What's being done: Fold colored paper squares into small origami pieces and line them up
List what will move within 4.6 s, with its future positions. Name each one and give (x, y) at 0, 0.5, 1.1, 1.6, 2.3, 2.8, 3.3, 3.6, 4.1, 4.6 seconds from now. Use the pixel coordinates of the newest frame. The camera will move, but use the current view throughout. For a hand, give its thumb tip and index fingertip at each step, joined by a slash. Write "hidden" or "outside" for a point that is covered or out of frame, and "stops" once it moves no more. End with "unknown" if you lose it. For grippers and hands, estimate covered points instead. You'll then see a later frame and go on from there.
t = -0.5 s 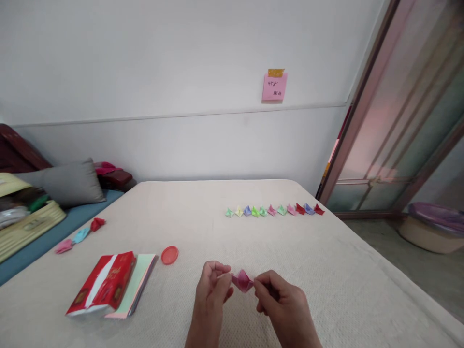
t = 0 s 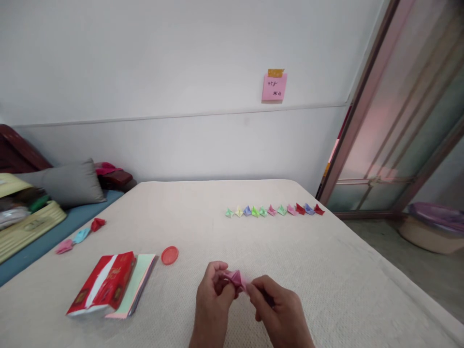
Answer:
left hand: (235, 280)/(229, 269) (234, 279)/(231, 268) (233, 279)/(234, 268) (236, 281)/(233, 266) (237, 283)/(234, 266) (238, 287)/(236, 267) (239, 287)/(235, 268) (239, 286)/(234, 269) (238, 283)/(238, 273) (239, 274)/(242, 276)
right hand: (250, 284)/(249, 298) (251, 292)/(245, 294) (252, 304)/(237, 286) (250, 300)/(235, 282) (251, 296)/(241, 288) (253, 302)/(242, 283) (250, 300)/(238, 286) (247, 286)/(238, 286) (252, 291)/(241, 284) (252, 288)/(238, 283)

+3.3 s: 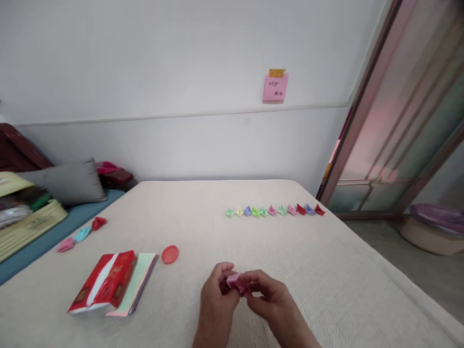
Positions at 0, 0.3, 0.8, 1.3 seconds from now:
left hand: (239, 286)/(235, 268) (239, 285)/(234, 268) (238, 283)/(238, 272) (239, 273)/(242, 276)
right hand: (250, 299)/(238, 285) (247, 286)/(238, 285) (252, 290)/(241, 284) (252, 288)/(238, 283)

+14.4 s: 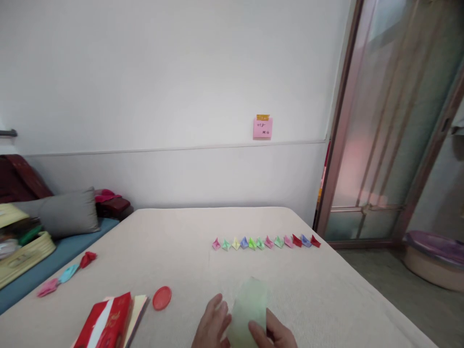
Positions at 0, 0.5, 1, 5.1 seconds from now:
light green paper square: hidden hidden (227, 301) (238, 300)

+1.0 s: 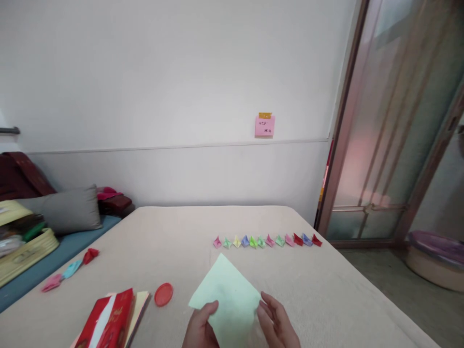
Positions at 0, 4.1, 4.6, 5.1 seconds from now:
light green paper square: (227, 298) (238, 297) (241, 297) (240, 312)
left hand: (220, 298)/(228, 288) (205, 285)/(225, 281) (221, 306)/(226, 298) (225, 303)/(229, 304)

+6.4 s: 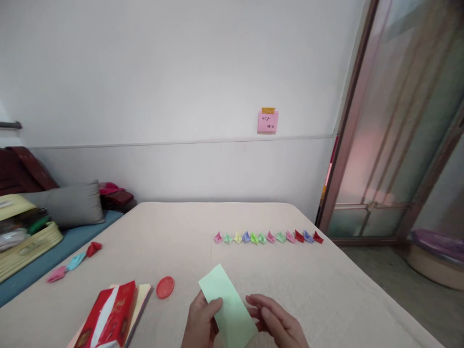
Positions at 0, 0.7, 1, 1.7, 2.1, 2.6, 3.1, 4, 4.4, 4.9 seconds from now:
light green paper square: (228, 307) (257, 293) (251, 295) (230, 297) (230, 297) (242, 299) (239, 302) (251, 308) (250, 305) (257, 302)
left hand: (228, 297)/(226, 292) (220, 285)/(234, 283) (246, 308)/(252, 314) (229, 297)/(229, 307) (237, 308)/(241, 318) (251, 319)/(253, 331) (237, 316)/(242, 316) (244, 313)/(245, 321) (243, 310)/(244, 315) (242, 303)/(244, 315)
right hand: (263, 300)/(251, 296) (263, 301)/(265, 300) (254, 305)/(257, 309) (261, 306)/(257, 284) (253, 317)/(251, 319) (259, 308)/(267, 326) (257, 308)/(257, 304) (252, 319)/(249, 311) (252, 314)/(247, 308) (259, 301)/(254, 305)

